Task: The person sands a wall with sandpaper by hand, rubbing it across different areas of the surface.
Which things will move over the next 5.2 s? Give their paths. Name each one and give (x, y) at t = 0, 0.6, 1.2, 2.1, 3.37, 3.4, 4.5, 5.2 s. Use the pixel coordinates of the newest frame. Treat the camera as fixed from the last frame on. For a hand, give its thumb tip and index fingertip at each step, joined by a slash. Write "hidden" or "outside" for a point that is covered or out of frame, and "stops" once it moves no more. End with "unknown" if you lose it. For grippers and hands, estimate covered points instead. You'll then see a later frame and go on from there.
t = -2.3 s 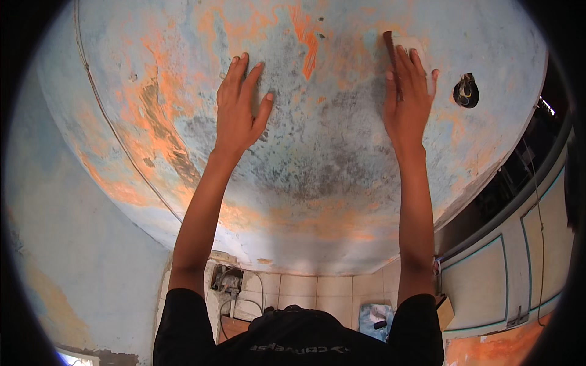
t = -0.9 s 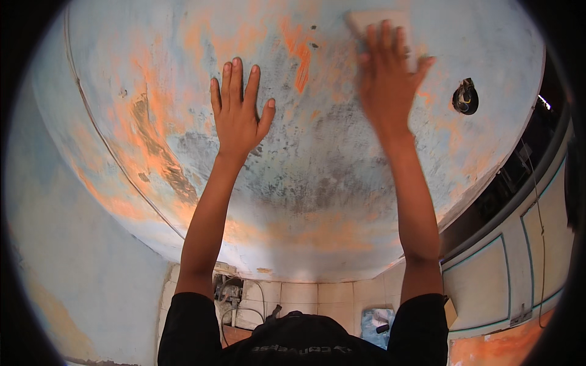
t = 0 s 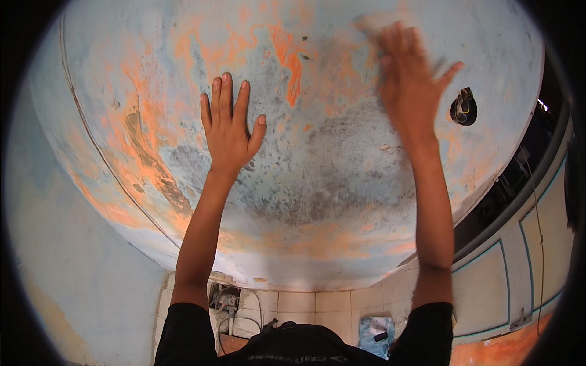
sheet of sandpaper: (392, 37) (351, 58) (318, 95) (353, 62) (353, 50) (333, 69) (342, 60) (318, 128)
right hand: (391, 60)/(384, 30) (365, 86)/(352, 59) (328, 119)/(310, 95) (346, 87)/(339, 61) (344, 91)/(334, 62) (330, 101)/(318, 75) (357, 82)/(338, 57) (330, 149)/(317, 125)

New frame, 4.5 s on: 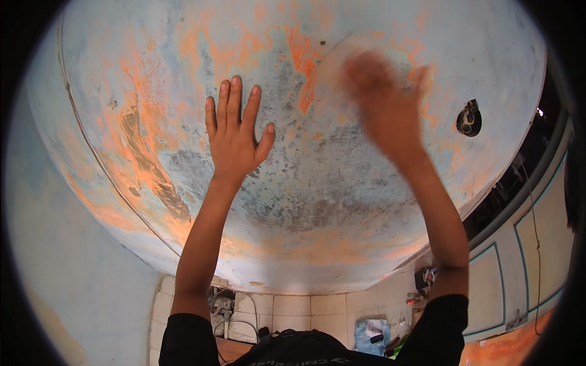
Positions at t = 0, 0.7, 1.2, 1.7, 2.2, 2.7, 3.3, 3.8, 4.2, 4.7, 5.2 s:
sheet of sandpaper: (355, 69) (326, 136) (441, 90) (330, 118) (393, 26) (294, 84) (330, 58) (294, 91) (291, 93) (322, 33) (348, 18)
left hand: (269, 121)/(256, 88) (265, 121)/(252, 87) (272, 121)/(259, 86) (263, 122)/(249, 88) (269, 121)/(257, 87) (267, 124)/(254, 91) (266, 125)/(242, 93) (262, 129)/(238, 95) (314, 135)/(307, 95) (350, 88)/(342, 38) (347, 56)/(351, 14)
right hand: (369, 91)/(352, 65) (337, 157)/(325, 133) (409, 117)/(415, 90) (357, 129)/(334, 103) (366, 59)/(356, 29) (301, 113)/(284, 87) (319, 84)/(314, 58) (291, 119)/(288, 85) (319, 138)/(322, 95) (340, 173)/(360, 151) unknown

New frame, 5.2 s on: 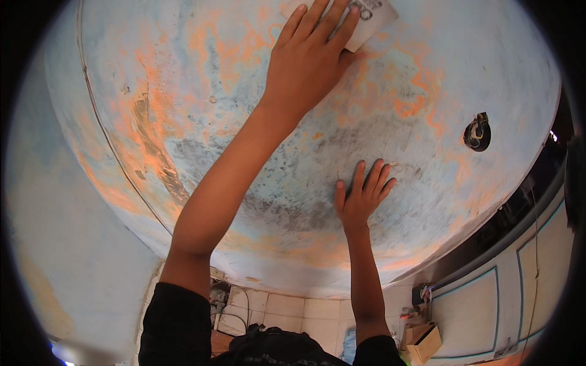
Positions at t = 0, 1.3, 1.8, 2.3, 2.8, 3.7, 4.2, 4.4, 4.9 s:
sheet of sandpaper: (353, 18) (342, 55) (320, 105) (331, 94) (345, 33) outside (348, 59) outside (318, 2)
left hand: (351, 57)/(355, 14) (325, 70)/(353, 45) (307, 128)/(331, 109) (323, 115)/(344, 95) (348, 55)/(366, 35) (301, 15)/outside (346, 80)/(365, 59) (308, 3)/outside (325, 31)/outside

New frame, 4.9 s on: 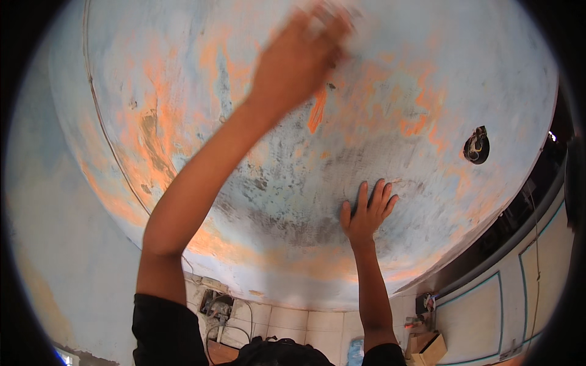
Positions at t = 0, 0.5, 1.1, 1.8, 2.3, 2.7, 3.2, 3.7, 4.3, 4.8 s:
sheet of sandpaper: (328, 23) (348, 88) (322, 158) (277, 144) (319, 217) (313, 223) (340, 216) (393, 206) (485, 202) (489, 198)
left hand: (334, 52)/(344, 19) (347, 106)/(371, 89) (311, 182)/(333, 170) (295, 163)/(284, 136) (320, 237)/(325, 227) (313, 242)/(313, 236) (286, 206)/(286, 187) (287, 202)/(284, 183) (283, 202)/(277, 182) (283, 201)/(276, 180)
right hand: (349, 201)/(365, 180) (348, 201)/(366, 182) (350, 201)/(366, 182) (365, 211)/(378, 191) (332, 240)/(328, 218) (320, 238)/(323, 235) (342, 228)/(335, 219) (395, 220)/(390, 203) (469, 210)/(476, 194) (472, 206)/(480, 191)

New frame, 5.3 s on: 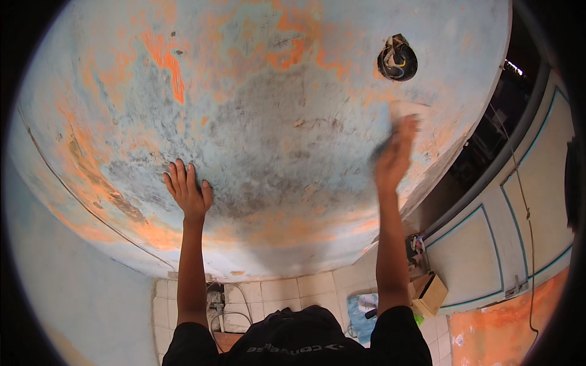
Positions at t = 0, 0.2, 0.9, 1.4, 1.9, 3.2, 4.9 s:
sheet of sandpaper: (407, 122) (346, 150) (445, 123) (424, 121) (363, 142) (373, 143) (386, 154)
left hand: (203, 180)/(189, 162) (202, 181)/(189, 163) (294, 180)/(254, 164) (344, 168)/(313, 146) unknown
right hand: (400, 139)/(405, 118) (362, 161)/(351, 143) (431, 134)/(438, 117) (411, 139)/(420, 119) (366, 163)/(358, 144) (370, 162)/(373, 140) (385, 169)/(396, 151)

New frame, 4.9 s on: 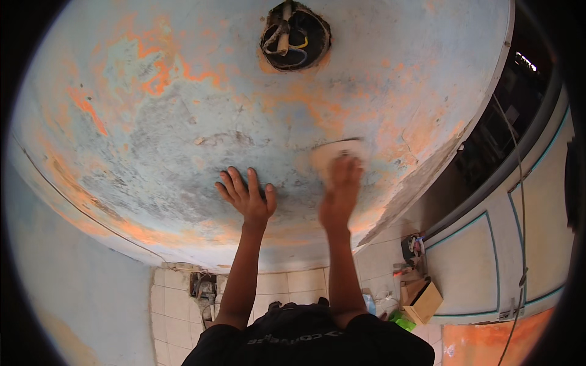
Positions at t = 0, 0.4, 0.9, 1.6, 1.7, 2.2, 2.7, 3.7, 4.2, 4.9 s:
sheet of sandpaper: (339, 162) (303, 158) (337, 168) (361, 146) (345, 173) (344, 146) (340, 126) (306, 124) (380, 105) (295, 149)
right hand: (337, 181)/(354, 158) (309, 182)/(316, 155) (326, 185)/(338, 164) (347, 175)/(356, 147) (340, 191)/(344, 169) (335, 174)/(339, 145) (339, 163)/(341, 127) (313, 165)/(302, 130) (348, 142)/(353, 109) (309, 169)/(299, 142)

